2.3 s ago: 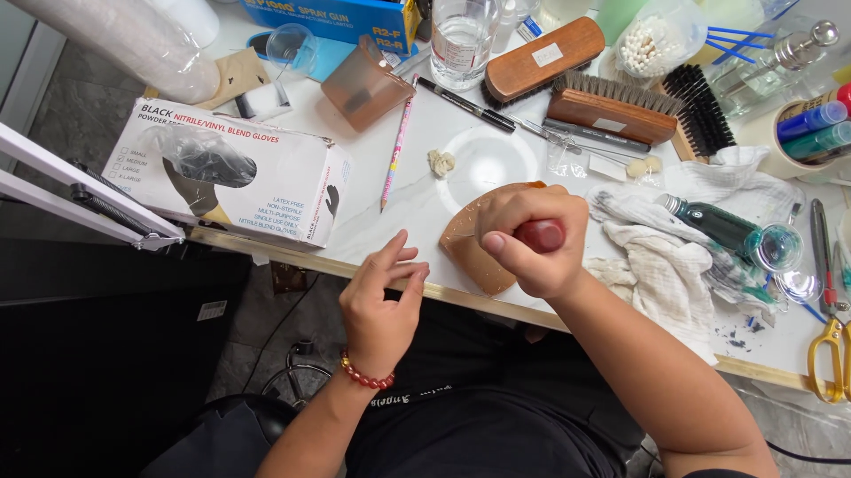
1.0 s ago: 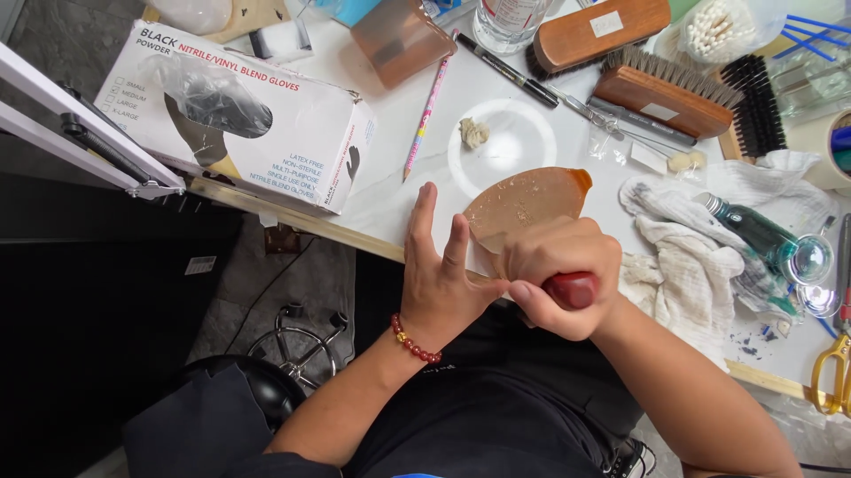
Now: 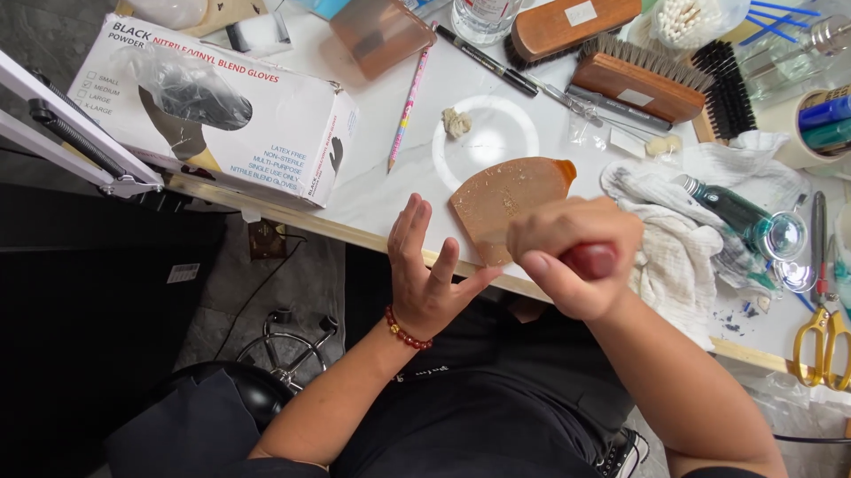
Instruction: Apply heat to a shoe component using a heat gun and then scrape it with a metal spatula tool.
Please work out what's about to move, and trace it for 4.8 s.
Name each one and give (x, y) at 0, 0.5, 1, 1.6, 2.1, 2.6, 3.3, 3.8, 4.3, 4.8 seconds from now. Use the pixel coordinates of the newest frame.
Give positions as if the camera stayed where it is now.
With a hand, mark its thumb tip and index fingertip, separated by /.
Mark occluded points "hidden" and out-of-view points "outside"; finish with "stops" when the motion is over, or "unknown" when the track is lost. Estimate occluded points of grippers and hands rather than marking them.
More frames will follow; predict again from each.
brown rubber sole piece: (507, 203) (507, 203) (507, 203) (530, 211) (535, 210) (540, 211) (546, 221) (538, 220) (511, 221) (513, 225)
red-handled metal scraper: (572, 258) (592, 292) (616, 241) (643, 237) (646, 257) (650, 264) (648, 255) (680, 283) (637, 250) (647, 318)
left hand: (502, 264)/(453, 242) (499, 270)/(464, 261) (481, 283)/(454, 255) (475, 260)/(503, 180) (529, 275)/(519, 195) (526, 280)/(520, 200) (518, 297)/(579, 187) (571, 165)/(581, 131) (546, 151)/(541, 138) (531, 160)/(540, 136)
right hand: (525, 259)/(539, 273) (560, 294)/(572, 307) (611, 236)/(598, 240) (740, 207)/(696, 191) (636, 252)/(634, 252) (650, 266)/(637, 259) (643, 268)/(625, 253) (671, 308)/(652, 282) (624, 266)/(628, 259) (631, 339)/(641, 343)

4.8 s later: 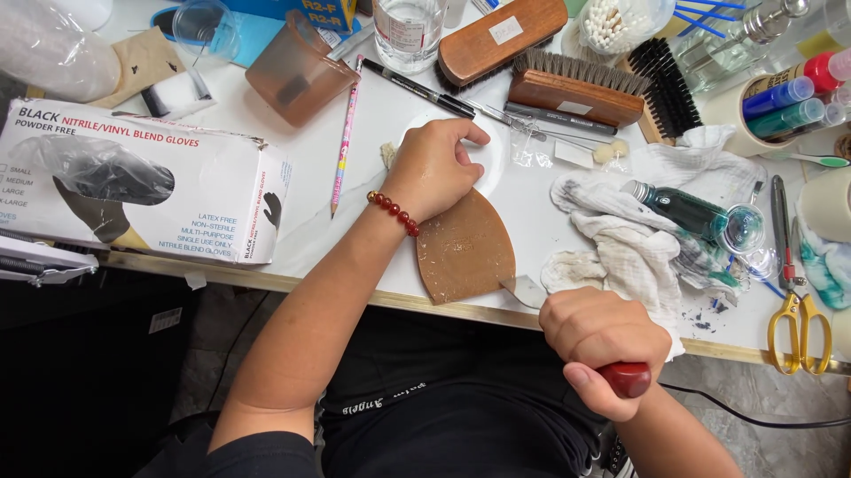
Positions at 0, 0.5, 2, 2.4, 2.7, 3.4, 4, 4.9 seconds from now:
red-handled metal scraper: (588, 343) (559, 313) (521, 294) (538, 274) (517, 305) (586, 355) (630, 333) (626, 233)
left hand: (476, 171)/(483, 145) (487, 168)/(471, 131) (492, 171)/(481, 145) (487, 177)/(479, 145) (483, 178)/(478, 144) (482, 182)/(479, 147) (479, 173)/(477, 145) (435, 306)/(427, 200)
right hand: (573, 367)/(584, 369) (542, 338)/(555, 341) (502, 320)/(521, 319) (516, 304)/(525, 304) (502, 336)/(517, 337) (577, 378)/(585, 377) (637, 360)/(625, 347) (654, 220)/(625, 225)

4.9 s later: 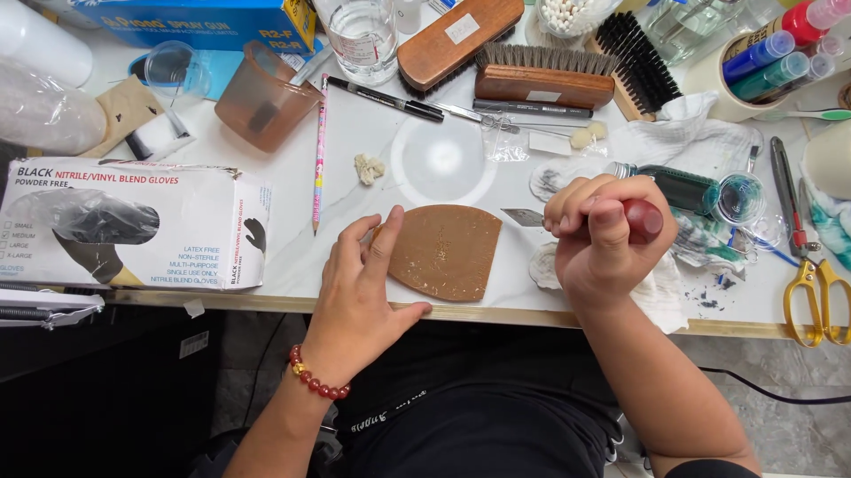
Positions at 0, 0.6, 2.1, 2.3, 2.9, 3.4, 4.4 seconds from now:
red-handled metal scraper: (589, 222) (606, 235) (590, 240) (590, 262) (563, 151) (560, 154) (565, 209)
left hand: (424, 309)/(399, 208) (441, 313)/(401, 207) stops
right hand: (611, 207)/(590, 213) (629, 239)/(599, 237) (645, 257)/(604, 241) (624, 273)/(590, 257) (600, 55)/(579, 102) (608, 55)/(583, 105) (547, 214)/(547, 216)

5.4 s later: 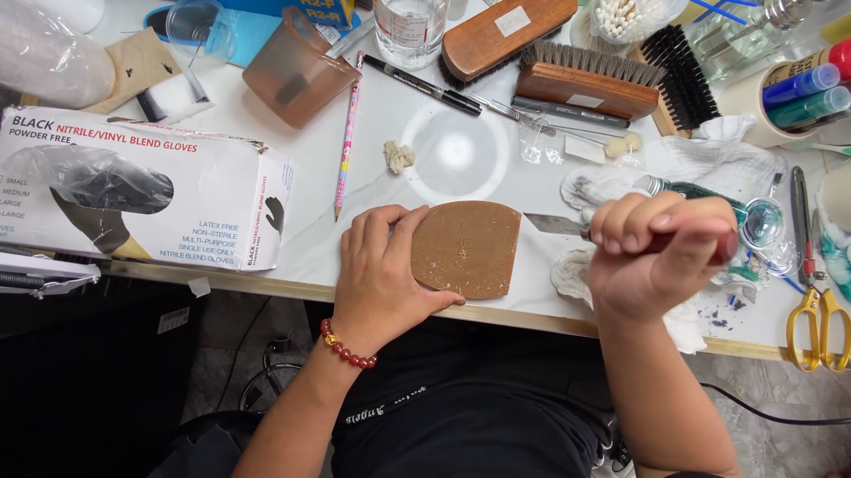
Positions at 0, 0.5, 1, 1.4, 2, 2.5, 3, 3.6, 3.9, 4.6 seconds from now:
red-handled metal scraper: (632, 239) (620, 268) (617, 199) (576, 359) (528, 339) (540, 331) (532, 310) (540, 321) (537, 317) (622, 311)
right hand: (704, 241)/(648, 239) (690, 276)/(636, 266) (729, 122)/(671, 142) (549, 398)/(566, 377) (489, 382)/(512, 379) (517, 367)/(521, 353) (505, 341)/(512, 326) (519, 354)/(525, 336) (514, 342)/(520, 326) (646, 334)/(660, 297)

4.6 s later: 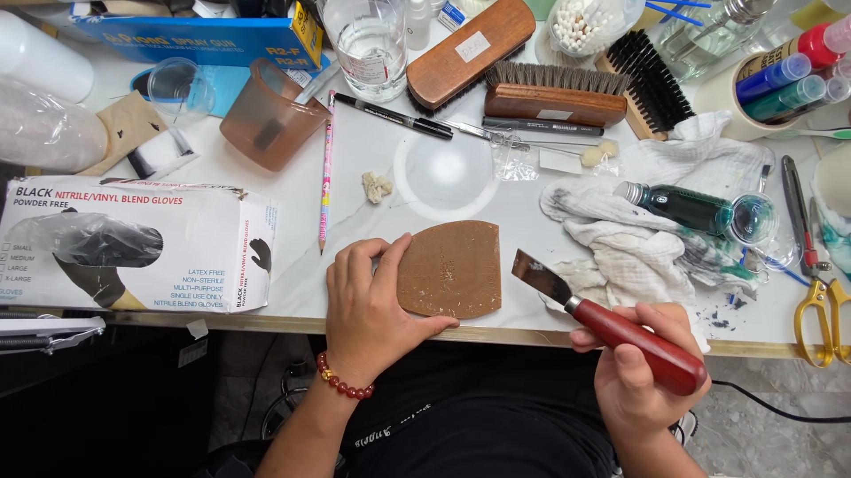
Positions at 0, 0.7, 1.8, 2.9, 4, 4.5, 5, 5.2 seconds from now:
brown rubber sole piece: (445, 270) (449, 288) (463, 290) (459, 289) (460, 290) (454, 290) stops
red-handled metal scraper: (605, 323) (566, 328) (552, 311) (531, 297) (619, 256) (631, 271) (590, 317) (603, 293)
left hand: (453, 326)/(407, 239) (469, 348)/(398, 265) (463, 352)/(424, 263) (463, 350)/(423, 263) (430, 335)/(430, 237) (440, 345)/(443, 241) (443, 337)/(431, 232) (443, 339)/(433, 238)
right hand: (629, 345)/(642, 306) (571, 356)/(596, 322) (552, 339)/(548, 289) (534, 323)/(542, 283) (632, 305)/(663, 244) (647, 266)/(642, 268) (592, 308)/(591, 322) (608, 283)/(599, 303)

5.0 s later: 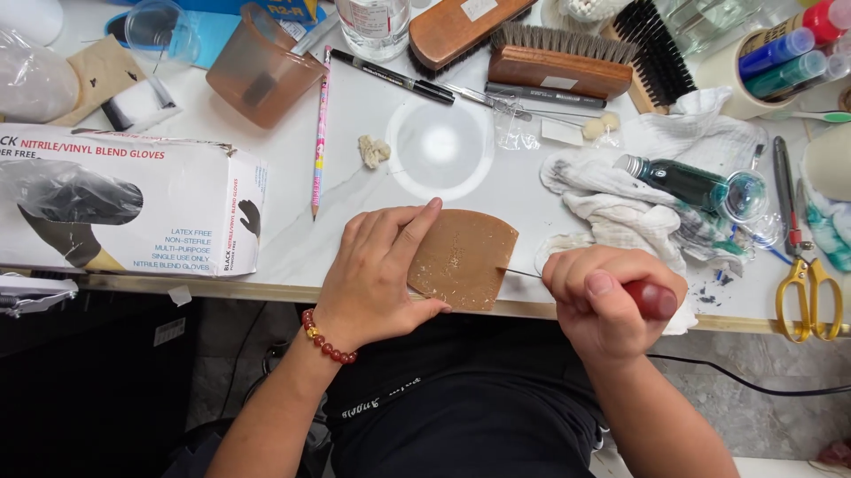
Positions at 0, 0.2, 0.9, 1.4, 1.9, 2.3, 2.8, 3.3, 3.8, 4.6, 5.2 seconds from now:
brown rubber sole piece: (457, 259) (456, 261) (455, 259) (453, 257) (446, 256) (442, 244) (448, 247) stops
red-handled metal scraper: (598, 288) (613, 264) (611, 253) (663, 262) (692, 282) (706, 318) (618, 298) (561, 264) (562, 260) (577, 253) (581, 297)
left hand: (445, 312)/(437, 201) (444, 313)/(439, 208) (445, 316)/(436, 208) (445, 319)/(419, 201) (452, 327)/(402, 206) (454, 310)/(389, 206) (457, 297)/(402, 211) (454, 294)/(404, 199) (457, 293)/(408, 201) stops
right hand: (602, 279)/(599, 294) (619, 253)/(608, 275) (657, 234)/(645, 256) (743, 239)/(708, 268) (727, 276)/(695, 294) (716, 323)/(708, 328) (587, 291)/(593, 299) (529, 245)/(537, 257) (532, 240)/(542, 255) (560, 232)/(563, 251) (566, 287)/(570, 301)

